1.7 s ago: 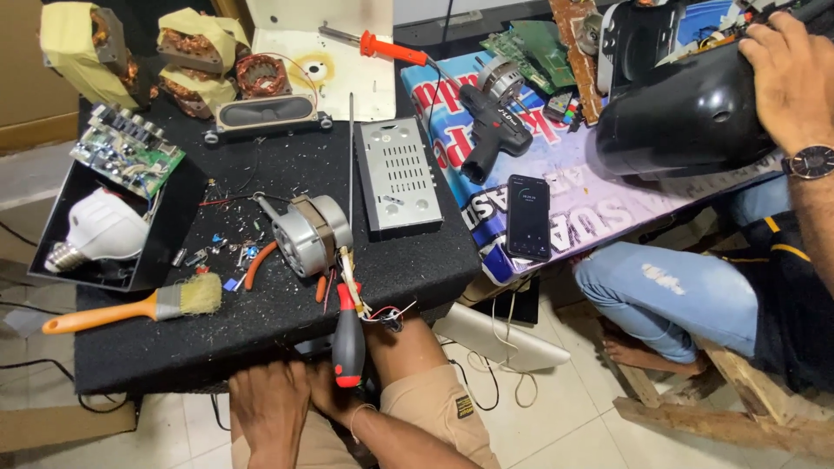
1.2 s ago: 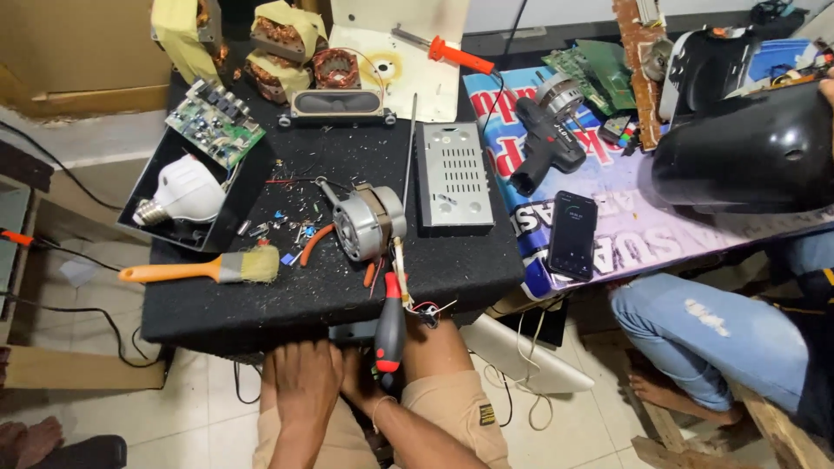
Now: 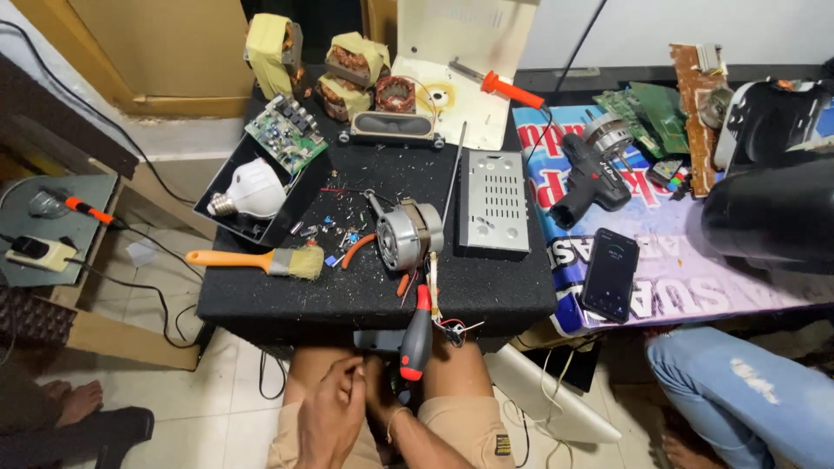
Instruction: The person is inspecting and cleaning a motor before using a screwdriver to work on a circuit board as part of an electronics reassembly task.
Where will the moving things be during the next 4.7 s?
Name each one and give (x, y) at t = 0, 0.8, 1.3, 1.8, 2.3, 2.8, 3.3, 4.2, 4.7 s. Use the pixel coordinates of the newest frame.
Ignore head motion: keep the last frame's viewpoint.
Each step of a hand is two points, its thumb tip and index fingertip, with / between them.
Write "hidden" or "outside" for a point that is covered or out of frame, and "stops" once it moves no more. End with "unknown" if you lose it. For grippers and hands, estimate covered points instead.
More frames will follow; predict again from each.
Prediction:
orange-handled paintbrush: (261, 261) (234, 263) (225, 273) (252, 240) (268, 245) (272, 238) (265, 244) (212, 255) (276, 203)
green circuit board with connectors: (287, 134) (287, 134) (287, 134) (287, 134) (276, 131) (306, 101) (326, 114) (323, 163) (336, 174)
left hand: (359, 379)/(359, 366) (179, 268)/(180, 263) (202, 212)/(205, 258) (268, 223)/(283, 273) (284, 234)/(294, 264) (285, 231)/(300, 252) (283, 234)/(296, 258) (229, 220)/(269, 234) (306, 184)/(297, 176)
right hand: (354, 375)/(361, 383) (361, 353)/(366, 356) (357, 364)/(366, 361) outside (259, 129)/(295, 83) (314, 90)/(320, 75) (338, 114)/(332, 88) (327, 168)/(322, 134) (330, 173)/(317, 146)

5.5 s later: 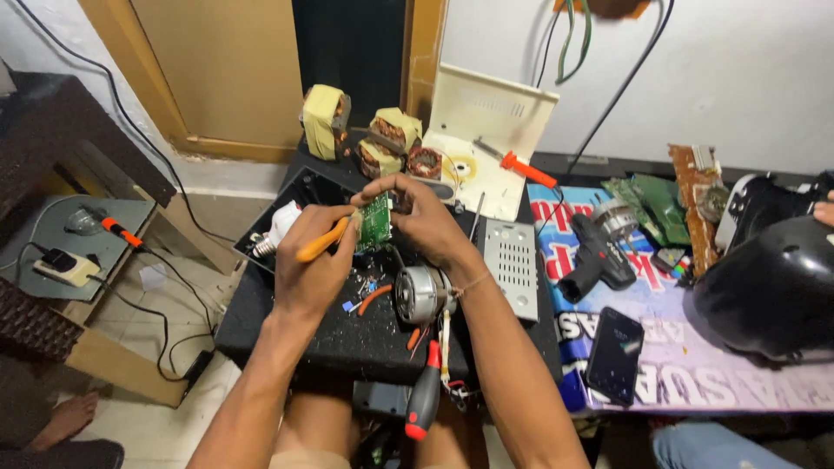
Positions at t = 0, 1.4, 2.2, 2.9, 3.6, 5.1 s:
orange-handled paintbrush: (332, 236) (348, 156) (331, 161) stops
green circuit board with connectors: (377, 221) (395, 170) stops
left hand: (354, 221)/(354, 213) (374, 127)/(379, 114) (357, 135)/(358, 122) (373, 149)/(363, 126) (366, 136)/(360, 115) (369, 137)/(362, 117)
right hand: (367, 217)/(363, 188) (389, 174)/(403, 153) (389, 169)/(403, 147) (391, 175)/(405, 157) (389, 176)/(404, 150) (391, 177)/(406, 149)

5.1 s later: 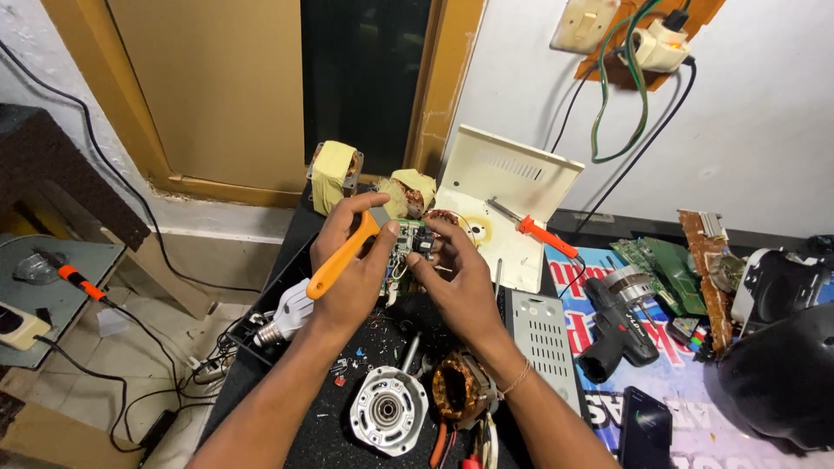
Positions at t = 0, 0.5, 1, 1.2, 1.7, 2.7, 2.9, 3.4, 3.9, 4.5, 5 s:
orange-handled paintbrush: (354, 245) (354, 247) (360, 254) (377, 258) (370, 263) (363, 267) (361, 265) (353, 269) (356, 267) (332, 259) (364, 262)
green circuit board with connectors: (408, 248) (409, 247) (409, 255) (416, 260) (416, 258) (405, 264) (405, 266) (408, 268) (404, 266) (405, 262) (413, 259)
left hand: (392, 219)/(387, 197) (396, 219)/(388, 198) (394, 218)/(395, 208) (413, 232)/(410, 215) (409, 230)/(408, 215) (404, 232)/(409, 227) (398, 240)/(403, 227) (391, 239)/(395, 230) (392, 239)/(395, 224) (362, 214)/(369, 205) (398, 231)/(407, 228)

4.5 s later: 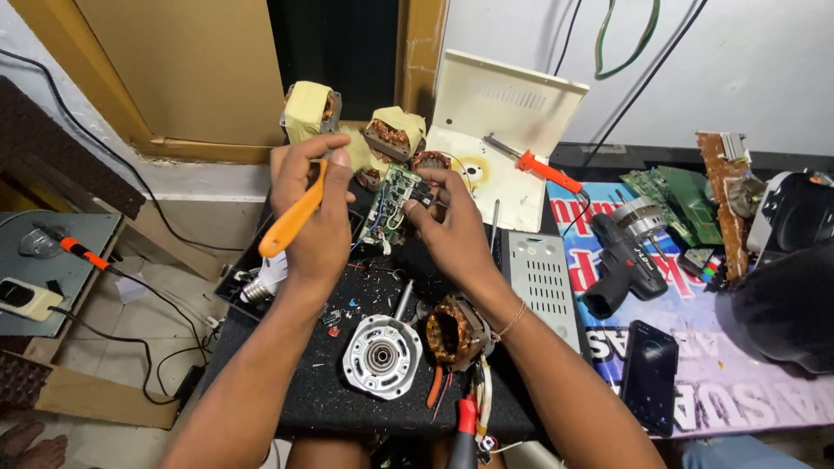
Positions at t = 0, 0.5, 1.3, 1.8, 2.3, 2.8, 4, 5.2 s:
orange-handled paintbrush: (309, 205) (347, 207) (331, 204) (364, 213) (358, 221) (354, 223) (366, 230) (386, 235)
green circuit board with connectors: (395, 206) (403, 203) (405, 207) (419, 208) (419, 204) (414, 207) (425, 194) (412, 183)
left hand: (337, 153)/(344, 143) (380, 170)/(391, 167) (364, 160)/(371, 176) (398, 182)/(390, 168) (376, 201)/(391, 191) (399, 181)/(398, 192) (399, 188)/(407, 177) (410, 203)/(414, 188)
right hand: (410, 203)/(418, 172) (412, 203)/(420, 167) (417, 203)/(412, 163) (413, 205)/(429, 149) (424, 205)/(433, 157) (434, 217)/(424, 174) (423, 202)/(428, 164) (416, 206)/(432, 168)

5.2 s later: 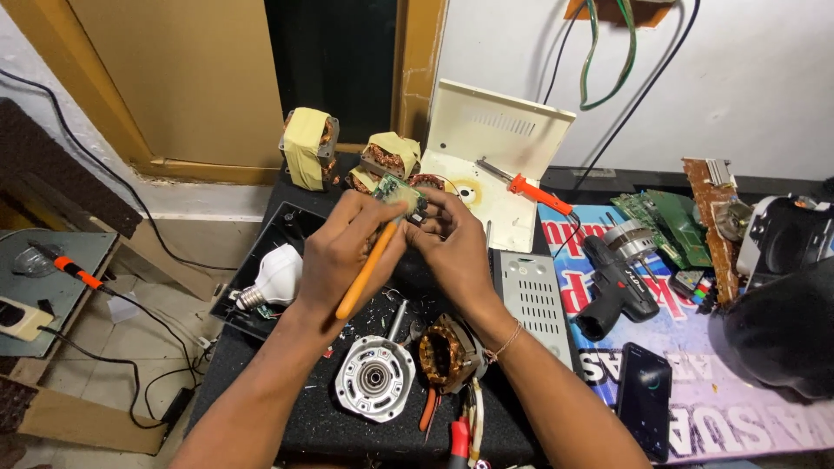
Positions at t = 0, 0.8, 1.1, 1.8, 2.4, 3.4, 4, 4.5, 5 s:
orange-handled paintbrush: (375, 255) (369, 248) (360, 247) (348, 255) (346, 254) (349, 250) (350, 249) (351, 258) (354, 260)
left hand: (399, 225)/(403, 210) (404, 214)/(386, 184) (388, 209)/(385, 195) (379, 203)/(372, 226) (373, 200)/(368, 228) (401, 209)/(380, 204) (397, 208)/(387, 208) (394, 205)/(388, 222) (395, 207)/(388, 227)

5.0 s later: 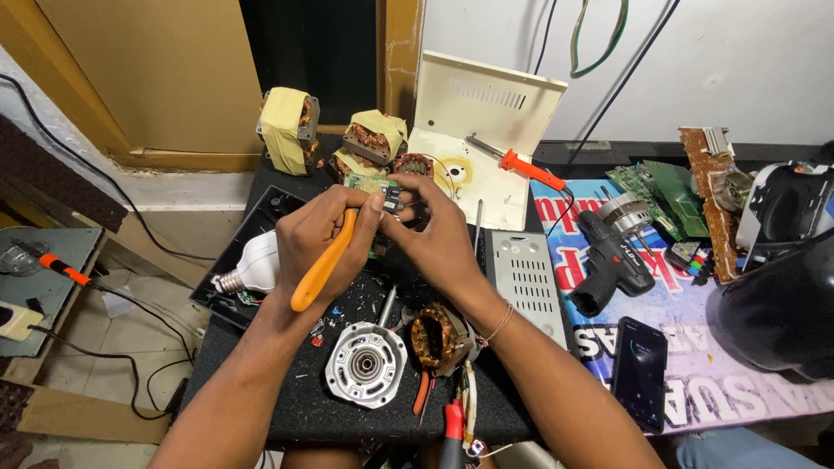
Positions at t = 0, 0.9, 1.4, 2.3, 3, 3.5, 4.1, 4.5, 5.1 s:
left hand: (377, 192)/(371, 213) (377, 193)/(373, 214) (377, 194)/(373, 215) (379, 196)/(376, 215) (364, 187)/(365, 187) (371, 193)/(373, 205) (373, 195)/(372, 209) (373, 195)/(375, 208) (367, 191)/(359, 177)

